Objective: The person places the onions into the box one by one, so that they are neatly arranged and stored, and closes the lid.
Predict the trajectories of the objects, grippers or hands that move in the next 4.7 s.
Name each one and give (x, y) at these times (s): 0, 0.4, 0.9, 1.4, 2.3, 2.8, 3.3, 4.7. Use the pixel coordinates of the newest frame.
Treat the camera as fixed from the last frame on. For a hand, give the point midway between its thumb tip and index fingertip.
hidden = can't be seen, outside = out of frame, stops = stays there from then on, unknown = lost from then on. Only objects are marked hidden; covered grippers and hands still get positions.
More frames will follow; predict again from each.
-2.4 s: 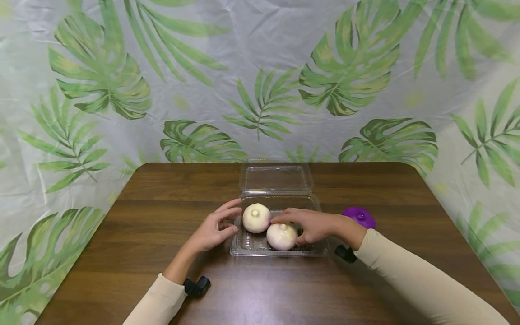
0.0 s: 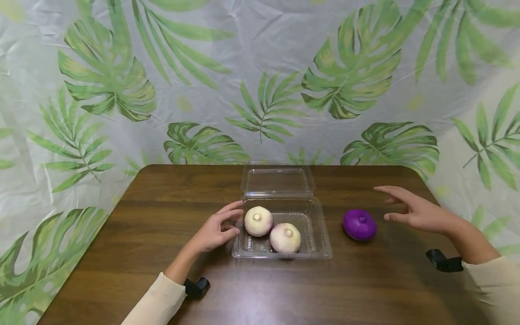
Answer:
purple onion: (359, 225) (359, 225) (359, 225) (359, 225) (357, 221) (358, 223) (357, 222) (363, 201)
right hand: (382, 201) (380, 210) (376, 215) (369, 219) (360, 222) (361, 223) (360, 222) (365, 200)

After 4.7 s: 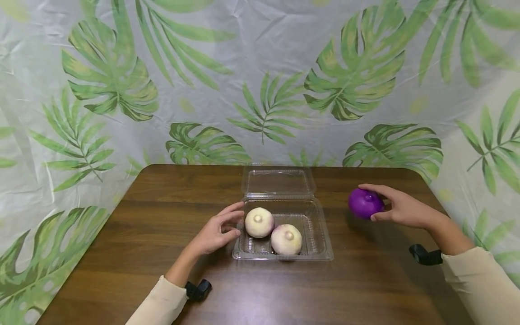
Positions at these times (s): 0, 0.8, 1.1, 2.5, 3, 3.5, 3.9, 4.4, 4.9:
purple onion: (366, 203) (356, 186) (350, 184) (329, 189) (320, 195) (310, 200) (305, 204) (301, 206) (302, 210)
right hand: (367, 203) (357, 186) (350, 184) (331, 188) (321, 193) (311, 199) (306, 203) (303, 205) (304, 209)

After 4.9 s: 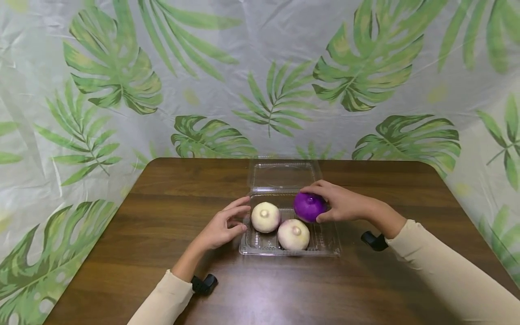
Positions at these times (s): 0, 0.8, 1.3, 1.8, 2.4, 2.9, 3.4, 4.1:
right hand: (311, 205) (312, 207) (312, 208) (312, 208) (311, 211) (311, 211) (315, 207) (345, 203)

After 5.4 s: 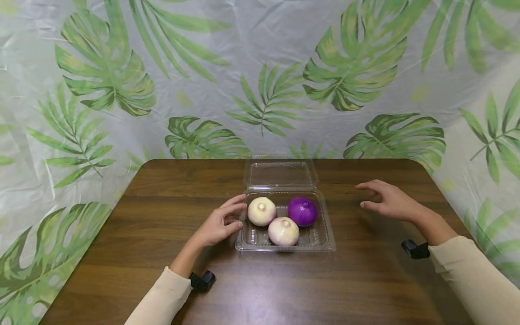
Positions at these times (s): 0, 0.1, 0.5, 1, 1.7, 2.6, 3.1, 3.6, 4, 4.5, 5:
right hand: (359, 195) (360, 195) (355, 194) (341, 188) (327, 177) (320, 172) stops

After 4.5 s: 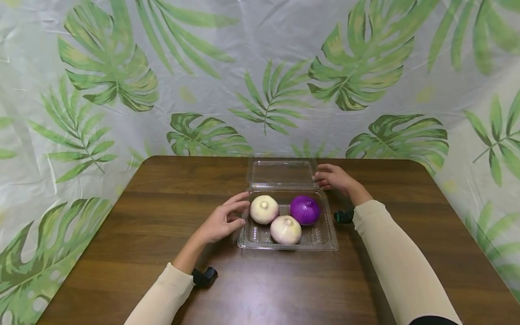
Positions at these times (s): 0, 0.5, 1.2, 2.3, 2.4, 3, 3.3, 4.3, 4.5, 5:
clear plastic box's hinged lid: (282, 172) (282, 172) (283, 171) (282, 163) (282, 162) (283, 159) stops

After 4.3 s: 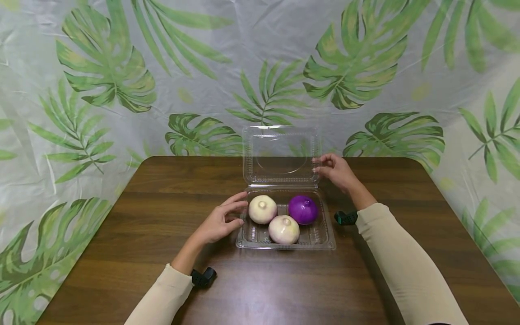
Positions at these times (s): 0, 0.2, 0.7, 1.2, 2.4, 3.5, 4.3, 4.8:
left hand: (249, 212) (249, 212) (249, 211) (238, 188) (247, 157) (248, 153) stops
right hand: (320, 166) (320, 166) (321, 167) (320, 167) (320, 166) (319, 152) (322, 152) (324, 153)

